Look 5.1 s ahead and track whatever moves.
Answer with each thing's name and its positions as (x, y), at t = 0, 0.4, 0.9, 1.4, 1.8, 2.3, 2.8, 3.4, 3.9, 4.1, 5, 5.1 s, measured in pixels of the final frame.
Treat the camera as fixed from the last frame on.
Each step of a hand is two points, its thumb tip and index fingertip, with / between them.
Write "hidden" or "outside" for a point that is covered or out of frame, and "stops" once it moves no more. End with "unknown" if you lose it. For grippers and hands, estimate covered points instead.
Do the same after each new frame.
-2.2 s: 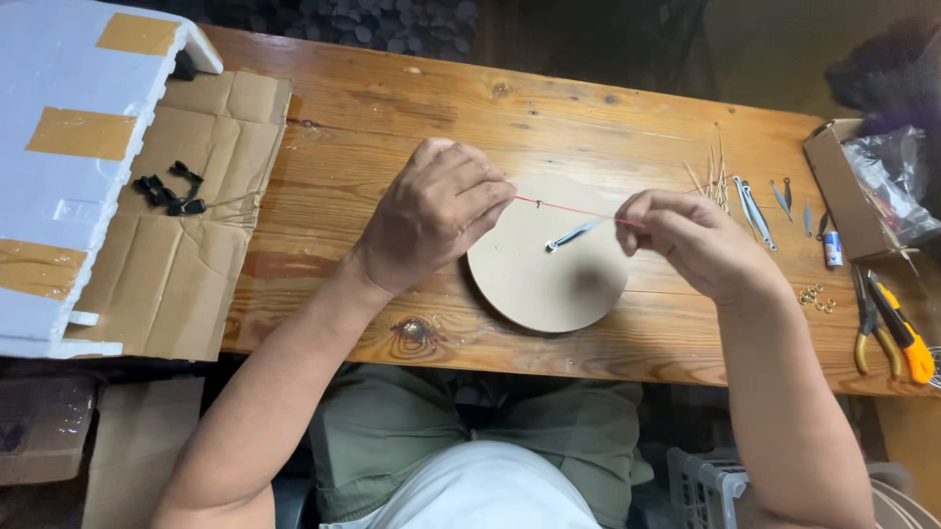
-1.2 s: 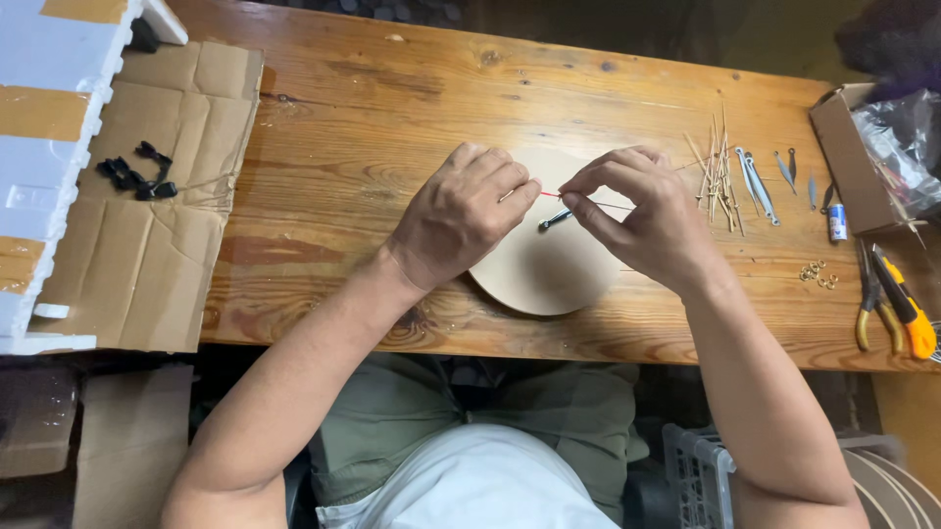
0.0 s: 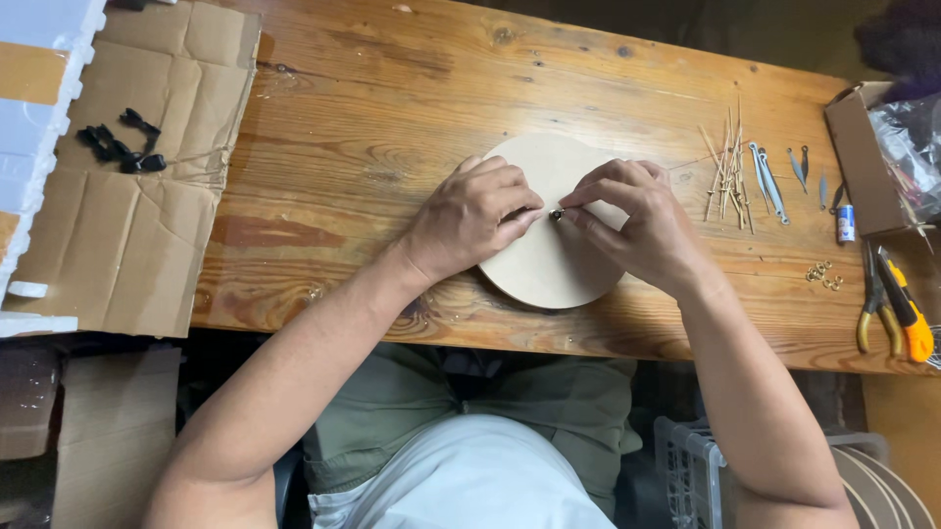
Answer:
right hand: (569, 216)/(568, 207) (574, 216)/(576, 208) (576, 219)/(575, 211) (572, 218)/(572, 211) (571, 219)/(571, 212) (570, 204)/(575, 198) (564, 207)/(570, 200) (559, 212)/(568, 190) (559, 211)/(556, 177) (558, 212)/(559, 177) stops

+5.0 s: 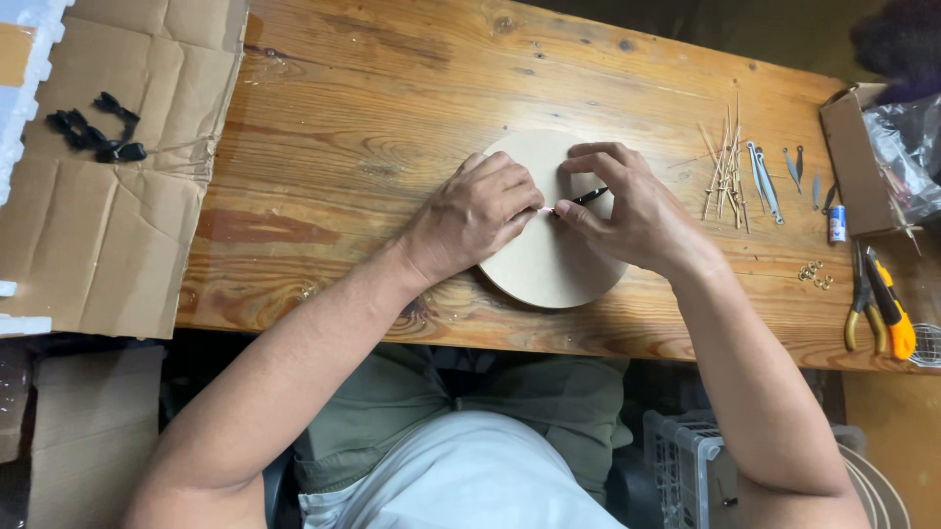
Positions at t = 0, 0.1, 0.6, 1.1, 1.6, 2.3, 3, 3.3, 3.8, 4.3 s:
left hand: (533, 211)/(529, 212) (534, 210)/(529, 212) (533, 209)/(528, 211) (532, 209)/(531, 211) (548, 221)/(537, 213) (559, 216)/(549, 217) (542, 231)/(541, 214) (541, 228)/(535, 217) (532, 227)/(530, 216) (557, 215)/(538, 150)
right hand: (562, 210)/(563, 169) (563, 209)/(563, 169) (562, 211)/(567, 170) (563, 213)/(563, 168) (596, 205)/(590, 151) (592, 204)/(588, 157) (632, 194)/(616, 158) (636, 197)/(621, 163) (641, 198)/(624, 166) (561, 217)/(592, 140)

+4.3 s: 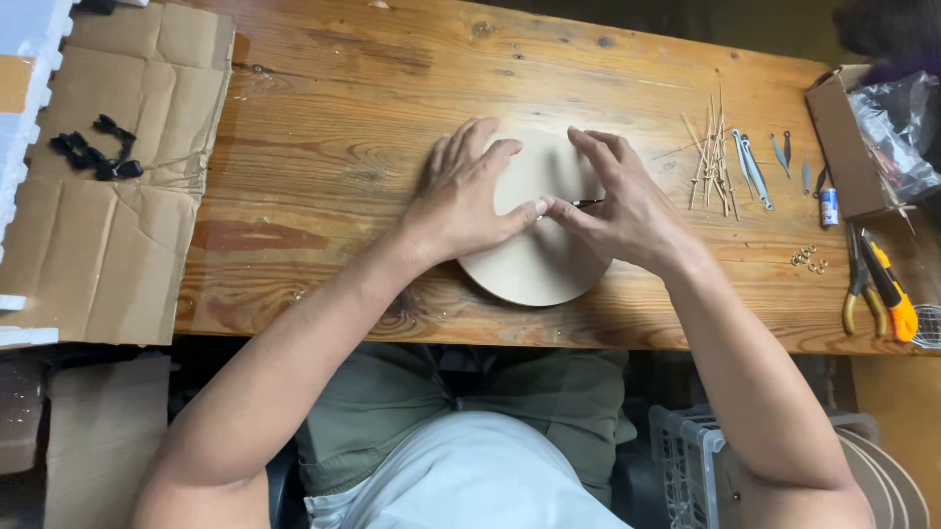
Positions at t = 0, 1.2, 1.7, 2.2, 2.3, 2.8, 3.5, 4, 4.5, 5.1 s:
round wooden clock face: (534, 217) (534, 217) (534, 217) (534, 217) (534, 217) (537, 218) (538, 181) (534, 186) (532, 209) (523, 214)
thin red clock second hand: (563, 206) (562, 206) (561, 205) (563, 208) (563, 208) (563, 214) (568, 165) (564, 169) (562, 200) (555, 211)
left hand: (539, 210)/(519, 148) (542, 205)/(513, 140) (543, 205)/(514, 143) (515, 216)/(519, 188) (515, 217)/(516, 208) (511, 224)/(498, 175) (486, 231)/(486, 126) (469, 186)/(486, 161) (450, 198)/(481, 193) (498, 274)/(508, 204)
right hand: (542, 211)/(571, 135) (540, 213)/(569, 141) (540, 213)/(566, 140) (615, 165)/(600, 146) (610, 168)/(596, 153) (606, 180)/(600, 176) (615, 167)/(602, 155) (621, 160)/(608, 154) (622, 193)/(609, 177) (611, 191)/(609, 166)

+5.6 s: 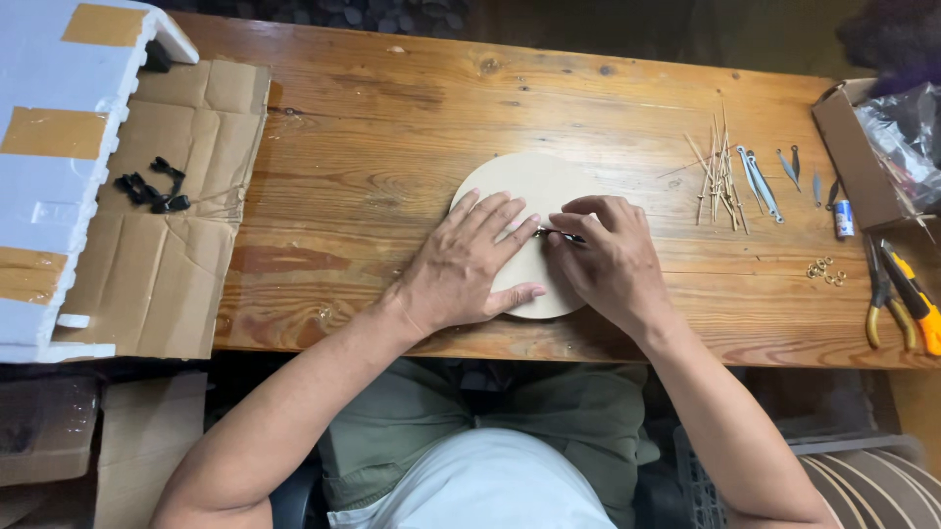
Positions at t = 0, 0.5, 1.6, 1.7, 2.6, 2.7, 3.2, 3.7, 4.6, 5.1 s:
round wooden clock face: (531, 235) (531, 235) (531, 235) (531, 235) (531, 235) (531, 235) (531, 235) (531, 235) (546, 209) (548, 211)
thin red clock second hand: (560, 232) (560, 232) (560, 232) (560, 232) (560, 232) (560, 232) (560, 232) (560, 232) (566, 189) (567, 192)
left hand: (545, 297)/(538, 221) (544, 293)/(537, 223) (541, 293)/(536, 224) (541, 294)/(537, 224) (539, 291)/(535, 225) (540, 291)/(535, 225) (540, 290)/(536, 222) (512, 336)/(511, 214) (524, 282)/(497, 176) (533, 286)/(504, 181)
right hand: (553, 237)/(553, 224) (553, 236)/(549, 226) (555, 232)/(553, 226) (553, 230)/(552, 226) (554, 232)/(553, 227) (554, 232)/(553, 228) (560, 236)/(559, 227) (635, 227)/(628, 199) (653, 204)/(639, 176) (651, 208)/(643, 177)

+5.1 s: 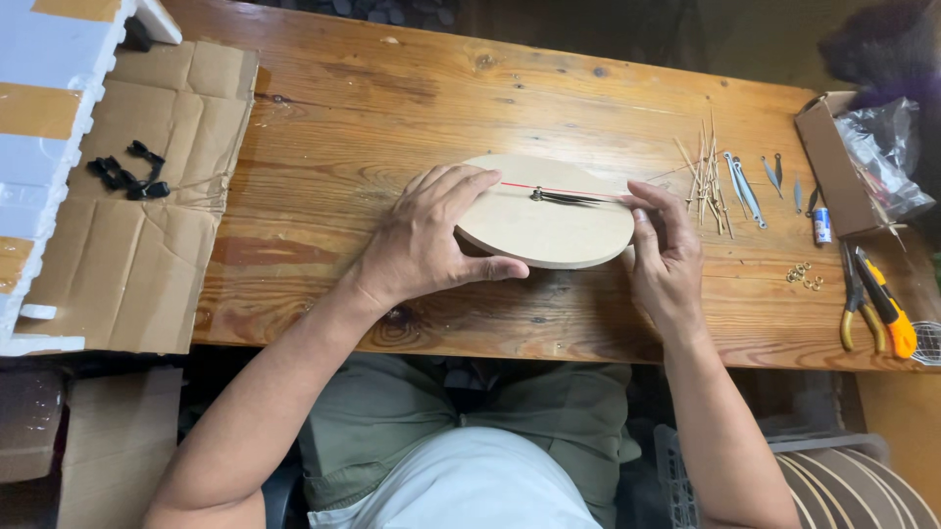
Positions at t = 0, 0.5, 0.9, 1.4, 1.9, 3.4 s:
round wooden clock face: (541, 210) (531, 230) (527, 228) (527, 228) (527, 228) (539, 202)
thin red clock second hand: (562, 191) (558, 226) (554, 221) (556, 220) (556, 220) (561, 183)
left hand: (527, 284)/(499, 178) (509, 327)/(506, 212) (510, 324)/(506, 212) (509, 322)/(506, 215) (510, 323)/(506, 216) (515, 272)/(461, 131)
right hand: (642, 210)/(635, 179) (625, 240)/(621, 198) (573, 242)/(555, 208) (556, 253)/(530, 220) (555, 253)/(529, 219) (639, 207)/(647, 165)

